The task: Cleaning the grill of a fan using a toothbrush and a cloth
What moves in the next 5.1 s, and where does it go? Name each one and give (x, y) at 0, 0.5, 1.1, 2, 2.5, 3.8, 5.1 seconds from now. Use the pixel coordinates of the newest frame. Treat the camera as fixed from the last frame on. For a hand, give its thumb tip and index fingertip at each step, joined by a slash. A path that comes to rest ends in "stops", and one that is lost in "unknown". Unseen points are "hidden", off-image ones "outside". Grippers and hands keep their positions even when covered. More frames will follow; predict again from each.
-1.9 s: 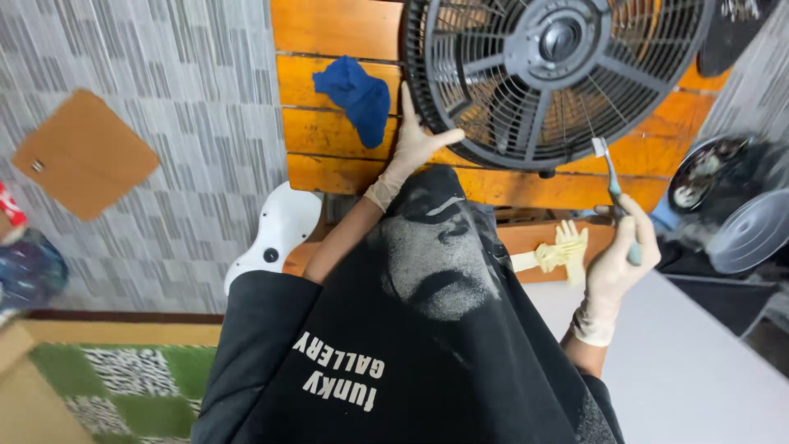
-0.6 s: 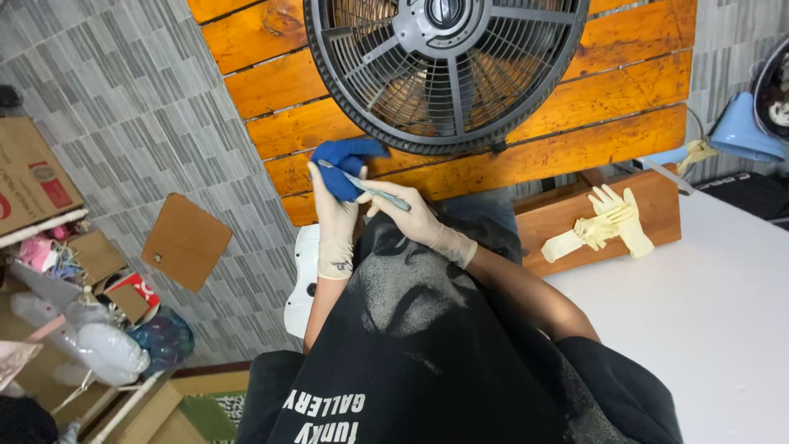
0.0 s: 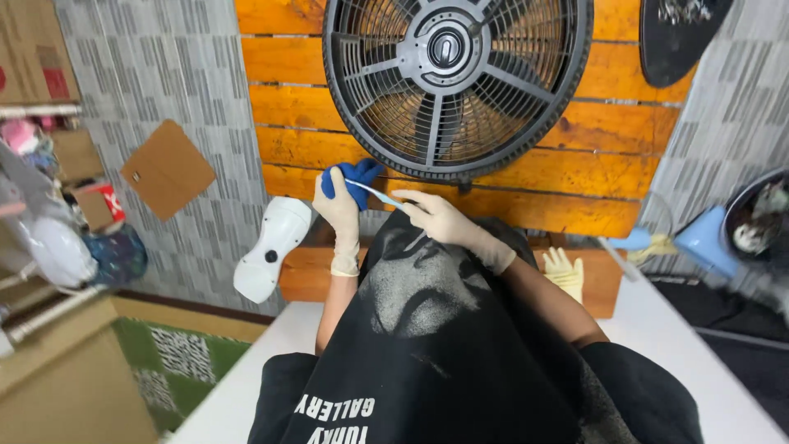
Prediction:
light blue toothbrush: (381, 196) (516, 171) (480, 171) (448, 183) (380, 141) (390, 143) (395, 141)
blue cloth: (353, 181) (335, 159) stops
left hand: (333, 165)/(338, 178) (352, 136)/(326, 139) (357, 139)/(344, 134) (357, 148)/(347, 134) (357, 145)/(345, 130) (356, 141)/(344, 131) (359, 139)/(344, 132)
right hand: (407, 205)/(396, 195) (536, 182)/(526, 168) (492, 177)/(496, 168) (460, 192)/(466, 189) (396, 152)/(398, 143) (405, 160)/(400, 140) (411, 155)/(402, 138)

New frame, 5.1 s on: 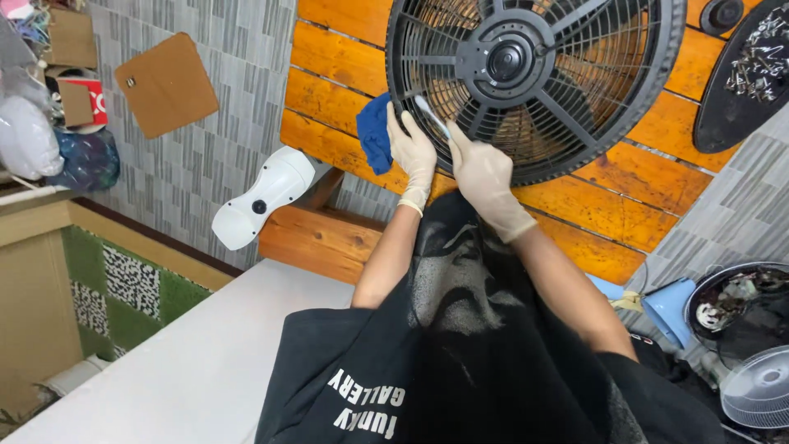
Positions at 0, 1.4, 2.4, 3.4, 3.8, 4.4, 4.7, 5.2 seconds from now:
light blue toothbrush: (441, 126) (472, 158) (443, 114) (450, 114) (474, 129) (460, 110) (483, 141) (481, 134)
right hand: (453, 145)/(449, 125) (482, 178)/(478, 152) (456, 137)/(451, 112) (461, 141)/(459, 114) (485, 147)/(483, 126) (472, 133)/(468, 107) (487, 156)/(484, 135) (489, 150)/(486, 129)

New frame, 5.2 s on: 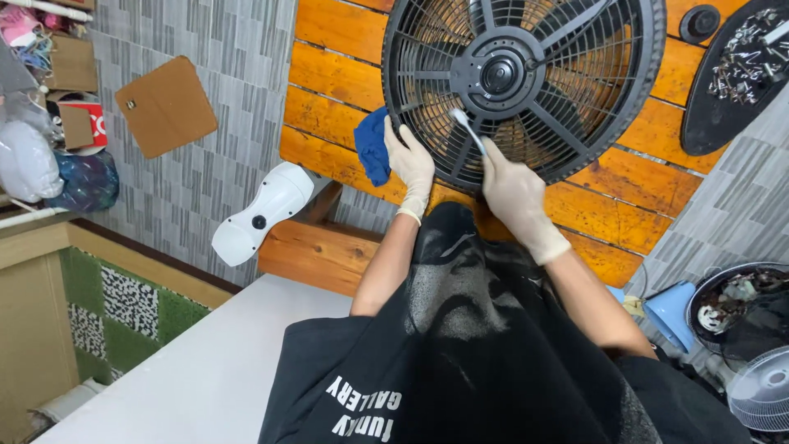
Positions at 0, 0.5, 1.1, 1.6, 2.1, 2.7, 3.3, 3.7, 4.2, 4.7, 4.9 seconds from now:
light blue toothbrush: (477, 141) (486, 143) (531, 137) (499, 136) (532, 139) (537, 127) (557, 129) (526, 128) (548, 123) (534, 128) (527, 132)
right hand: (486, 156)/(482, 136) (495, 160)/(489, 144) (540, 143)/(547, 145) (507, 142)/(513, 147) (542, 142)/(547, 149) (549, 134)/(554, 129) (564, 134)/(572, 132) (529, 130)/(539, 129) (556, 122)/(565, 120) (539, 127)/(552, 126) (531, 133)/(545, 129)

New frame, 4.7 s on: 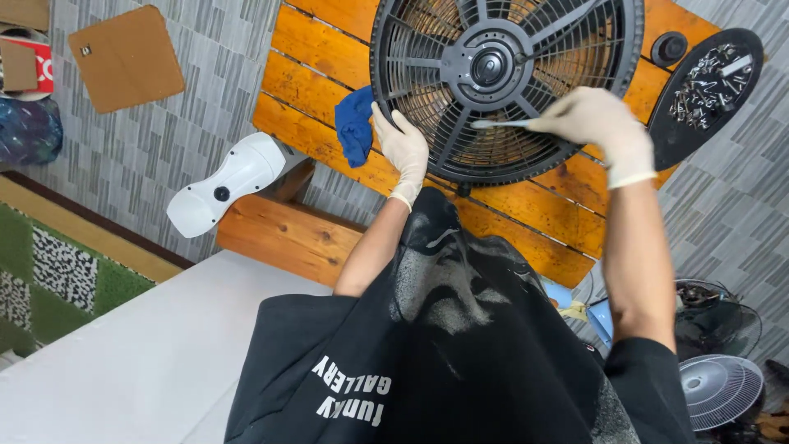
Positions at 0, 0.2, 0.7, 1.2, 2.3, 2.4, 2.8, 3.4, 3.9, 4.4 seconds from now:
light blue toothbrush: (515, 123) (509, 126) (523, 130) (561, 125) (525, 139) (548, 136) (519, 133) (498, 131) (525, 136) (573, 133)
right hand: (521, 122)/(532, 124) (512, 127)/(525, 126) (530, 133)/(544, 128) (571, 134)/(580, 126) (531, 141)/(539, 138) (554, 141)/(562, 136) (524, 135)/(538, 131) (502, 133)/(522, 136) (527, 139)/(543, 137) (575, 140)/(591, 141)

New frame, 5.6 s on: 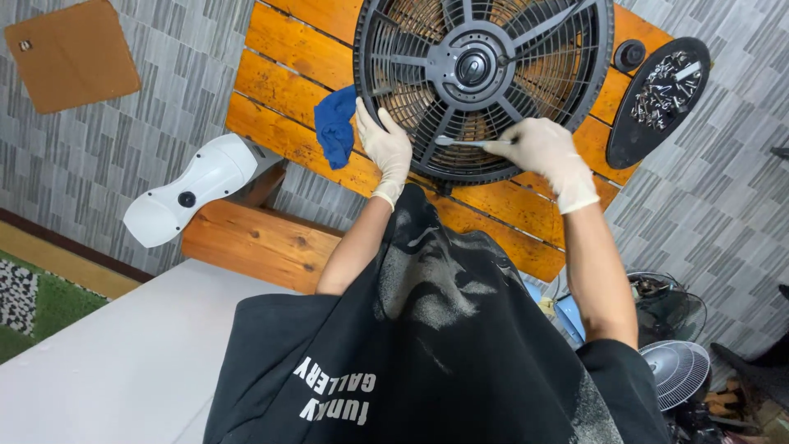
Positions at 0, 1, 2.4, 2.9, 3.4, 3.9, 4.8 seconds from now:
light blue toothbrush: (477, 143) (566, 135) (566, 138) (498, 158) (518, 156) (493, 155) (508, 167)
right hand: (488, 149)/(501, 153) (565, 139)/(579, 140) (567, 147)/(577, 149) (507, 160)/(519, 165) (529, 160)/(540, 161) (496, 155)/(516, 159) (510, 166)/(524, 172)

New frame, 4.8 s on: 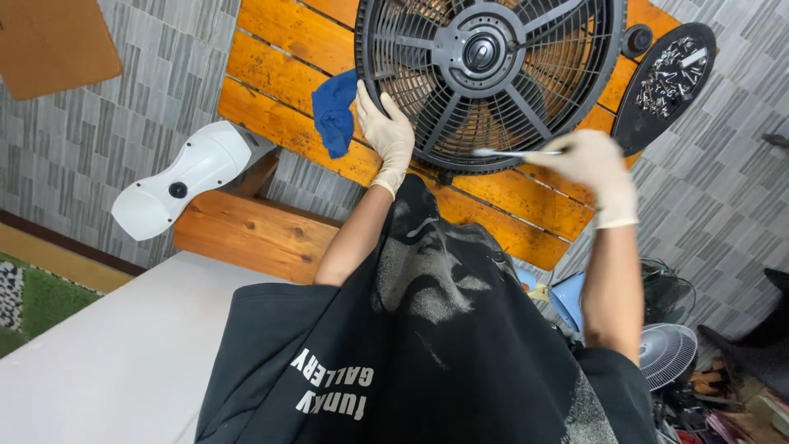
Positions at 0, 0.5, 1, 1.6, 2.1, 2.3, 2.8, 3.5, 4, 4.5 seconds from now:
light blue toothbrush: (518, 154) (517, 158) (488, 147) (501, 151) (500, 147) (451, 149) (565, 147) (594, 134) (540, 152) (485, 179)
right hand: (521, 154)/(534, 160) (520, 163)/(532, 164) (491, 148)/(500, 154) (506, 152)/(521, 157) (502, 146)/(521, 150) (453, 151)/(475, 155) (568, 148)/(583, 151) (594, 140)/(609, 140) (542, 154)/(562, 164) (482, 179)/(497, 184)

